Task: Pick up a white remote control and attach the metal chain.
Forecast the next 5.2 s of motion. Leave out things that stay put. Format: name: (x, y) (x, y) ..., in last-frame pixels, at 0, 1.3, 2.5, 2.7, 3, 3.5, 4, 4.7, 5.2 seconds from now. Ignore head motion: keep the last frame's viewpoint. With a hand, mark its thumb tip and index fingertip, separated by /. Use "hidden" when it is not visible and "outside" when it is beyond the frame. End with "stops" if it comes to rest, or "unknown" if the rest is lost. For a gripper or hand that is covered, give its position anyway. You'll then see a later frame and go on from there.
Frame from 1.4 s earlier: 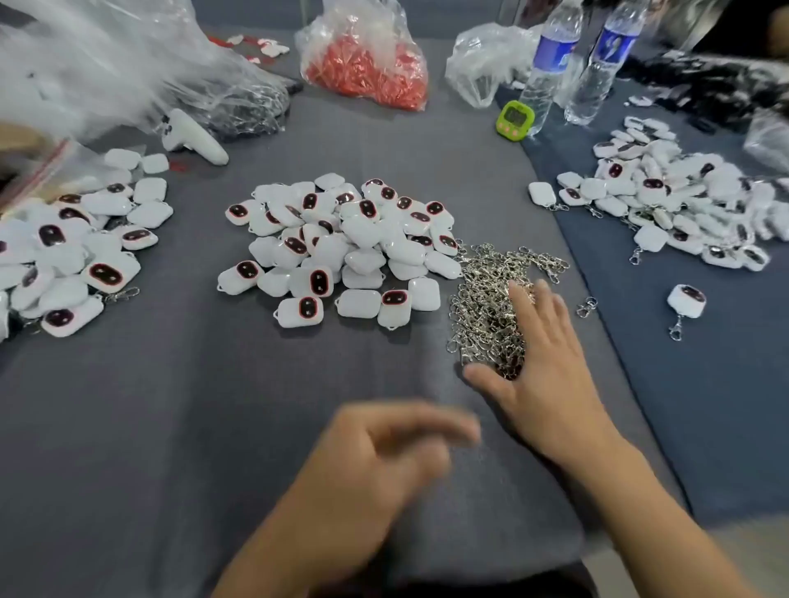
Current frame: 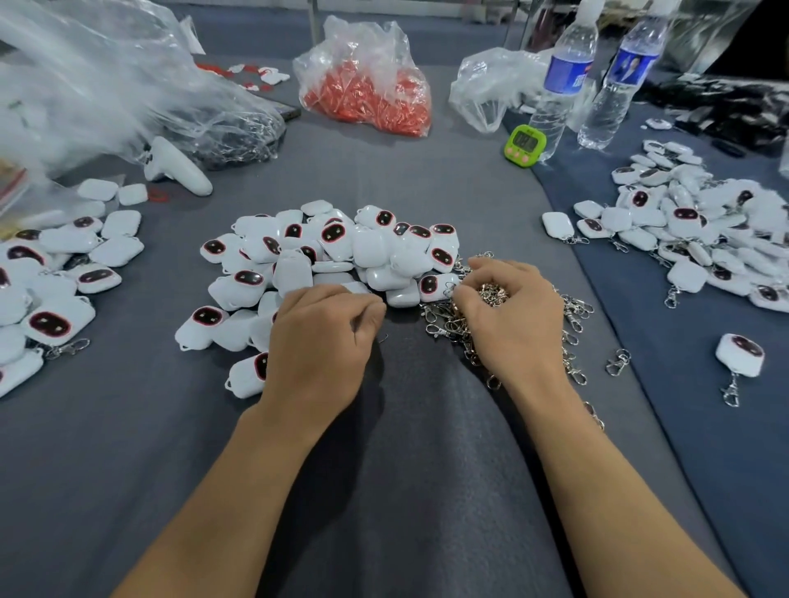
white remote control fob: hidden (411, 316) (427, 318) (428, 316) (431, 312) (426, 315) (419, 322) (436, 318) (423, 331)
metal clasp chain: hidden (378, 379) (395, 328) (394, 326) (394, 328) (392, 325) (392, 339) (401, 331) (396, 341)
left hand: (375, 303)/(376, 309) (373, 366)/(378, 361) (391, 322)/(401, 308) (392, 321)/(401, 310) (385, 325)/(396, 317) (388, 324)/(394, 319) (388, 346)/(398, 336) (397, 343)/(396, 336) (402, 343)/(401, 339)
right hand: (460, 293)/(458, 292) (407, 321)/(403, 299) (400, 331)/(397, 333) (399, 329)/(397, 326) (401, 327)/(400, 324) (395, 332)/(395, 327) (398, 339)/(391, 338) (418, 321)/(422, 294) (430, 329)/(402, 320)

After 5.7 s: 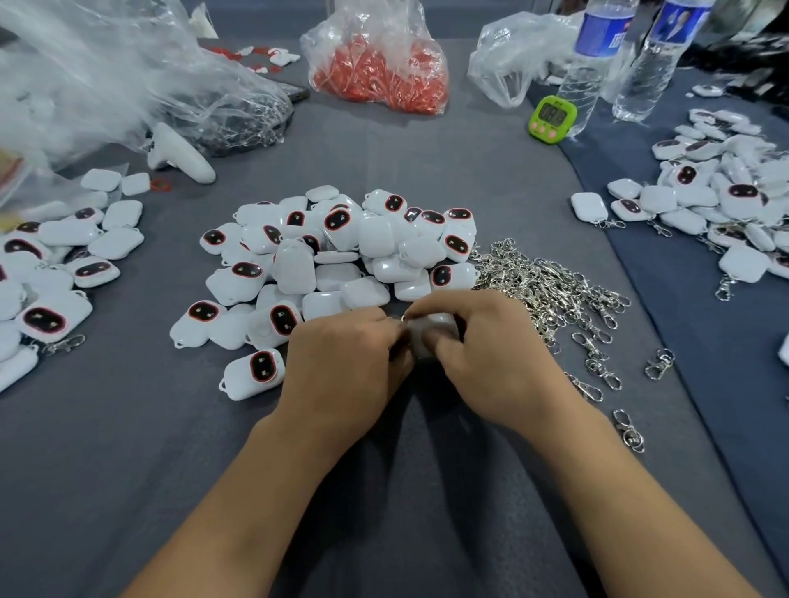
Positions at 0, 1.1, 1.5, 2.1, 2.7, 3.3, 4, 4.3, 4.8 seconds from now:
white remote control fob: (432, 334) (452, 332) (446, 316) (441, 296) (442, 298) (431, 302) (458, 327) (440, 307) (671, 184)
metal clasp chain: (402, 333) (422, 335) (427, 332) (411, 307) (420, 312) (425, 315) (431, 319) (414, 311) hidden
left hand: (409, 336)/(395, 351) (433, 342)/(420, 341) (426, 325)/(434, 317) (412, 310)/(418, 301) (421, 322)/(418, 332) (412, 337)/(406, 349) (420, 317)/(420, 315) (417, 314)/(427, 321) (409, 326)/(387, 261)
right hand: (430, 328)/(408, 325) (450, 324)/(430, 318) (440, 308)/(424, 301) (454, 280)/(440, 271) (456, 278)/(441, 272) (435, 292)/(423, 281) (452, 320)/(455, 346) (442, 289)/(430, 317) (635, 202)/(563, 207)

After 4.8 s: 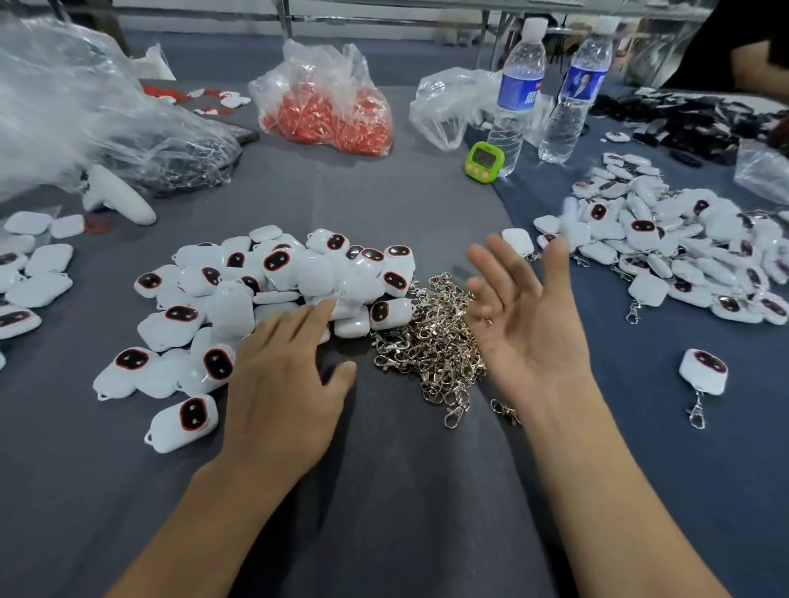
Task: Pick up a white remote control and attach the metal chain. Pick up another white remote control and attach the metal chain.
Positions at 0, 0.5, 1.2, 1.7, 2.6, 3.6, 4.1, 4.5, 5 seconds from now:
white remote control fob: (572, 224) (606, 277) stops
white remote control fob: (391, 313) (418, 300) (458, 281) (429, 299) (404, 321) (414, 320) (407, 331) (402, 335) (396, 340)
metal clasp chain: hidden hidden hidden (380, 332) (355, 317) (349, 320) (351, 328) (353, 334) (355, 341)
left hand: (348, 363)/(325, 300) (362, 374)/(375, 302) (381, 341)/(387, 293) (372, 325)/(383, 307) (351, 305)/(357, 291) (348, 309)/(346, 298) (303, 293)/(307, 292) (306, 310)/(310, 319) (355, 332)/(355, 310)
right hand: (537, 243)/(482, 246) (400, 337)/(381, 330) (447, 292)/(439, 289) (420, 313)/(419, 288) (354, 328)/(353, 325) (384, 317)/(369, 301) (404, 331)/(381, 320) (377, 352)/(368, 350) (364, 343)/(355, 336)

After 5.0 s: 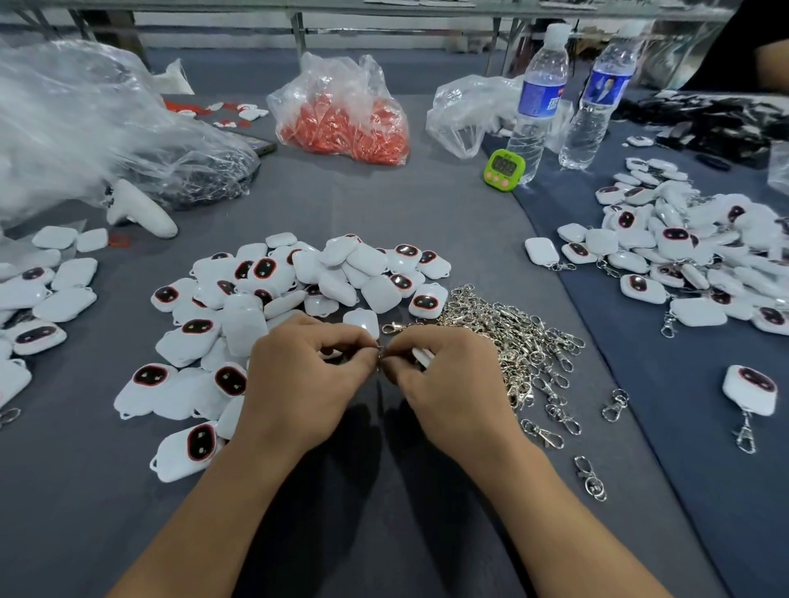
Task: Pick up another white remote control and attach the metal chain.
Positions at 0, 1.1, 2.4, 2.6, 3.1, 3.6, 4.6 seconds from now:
white remote control fob: (423, 358) (429, 350) (451, 336) (416, 339) (410, 359) (410, 361) (414, 371)
metal clasp chain: (380, 358) (387, 363) (373, 381) (363, 373) (368, 377) (373, 377) (383, 382)
left hand: (380, 348)/(380, 326) (386, 365)/(393, 347) (394, 380)/(390, 371) (383, 372)/(376, 368) (394, 377)/(396, 367) (395, 378)/(398, 368) (401, 388)/(398, 379)
right hand: (389, 360)/(380, 352) (396, 351)/(385, 352) (448, 331)/(419, 335) (423, 325)/(408, 314) (410, 348)/(404, 348) (410, 346)/(401, 341) (419, 350)/(410, 359)

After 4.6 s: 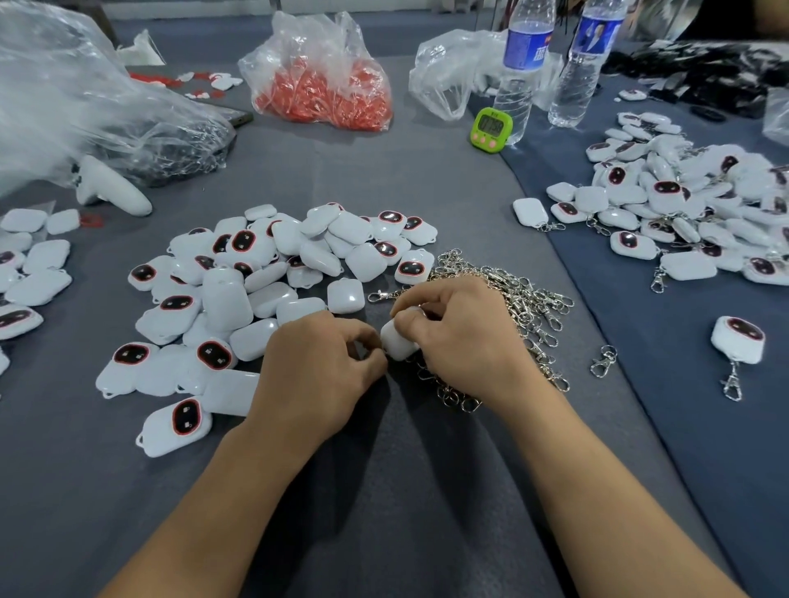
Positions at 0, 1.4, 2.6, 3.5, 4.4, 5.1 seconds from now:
white remote control fob: (401, 337) (415, 311) (406, 308) (414, 312) (404, 321) (556, 237)
metal clasp chain: (370, 350) (384, 323) (374, 317) (367, 318) (376, 295) (589, 249)
left hand: (389, 355)/(385, 346) (388, 326)/(393, 322) (384, 318)/(392, 330) (381, 319)/(378, 311) (379, 295)/(389, 269) (364, 319)/(348, 270)
right hand: (405, 315)/(396, 325) (414, 286)/(404, 291) (411, 288)/(397, 290) (411, 300)/(397, 297) (391, 311)/(380, 315) (472, 276)/(474, 220)

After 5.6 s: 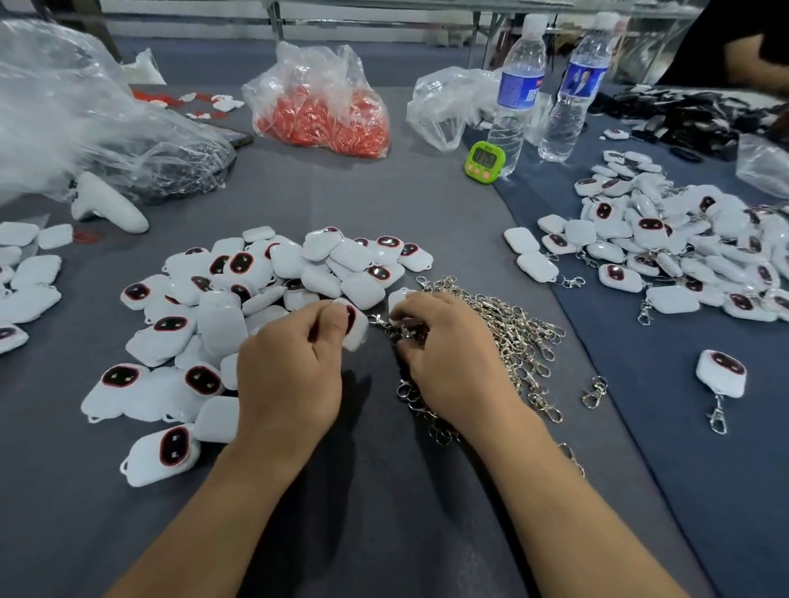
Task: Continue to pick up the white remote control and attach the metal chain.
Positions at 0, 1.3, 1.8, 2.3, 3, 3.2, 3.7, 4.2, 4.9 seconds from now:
white remote control fob: (350, 324) (435, 309) (435, 327) (330, 390) (420, 343) (425, 341) (426, 339) (423, 343) (429, 345)
metal clasp chain: hidden hidden (390, 346) (333, 290) (374, 329) (377, 327) (376, 348) (375, 348) (379, 354)
left hand: (335, 300)/(342, 339) (385, 345)/(391, 339) (386, 344)/(386, 336) (325, 286)/(320, 285) (367, 321)/(377, 314) (370, 326)/(376, 317) (368, 338)/(378, 327) (372, 348)/(375, 342) (375, 346)/(380, 332)
right hand: (404, 342)/(393, 325) (427, 321)/(420, 295) (419, 332)/(405, 318) (353, 393)/(307, 386) (369, 333)/(367, 331) (377, 334)/(371, 329) (378, 343)/(375, 341) (378, 346)/(374, 339) (383, 346)/(377, 345)

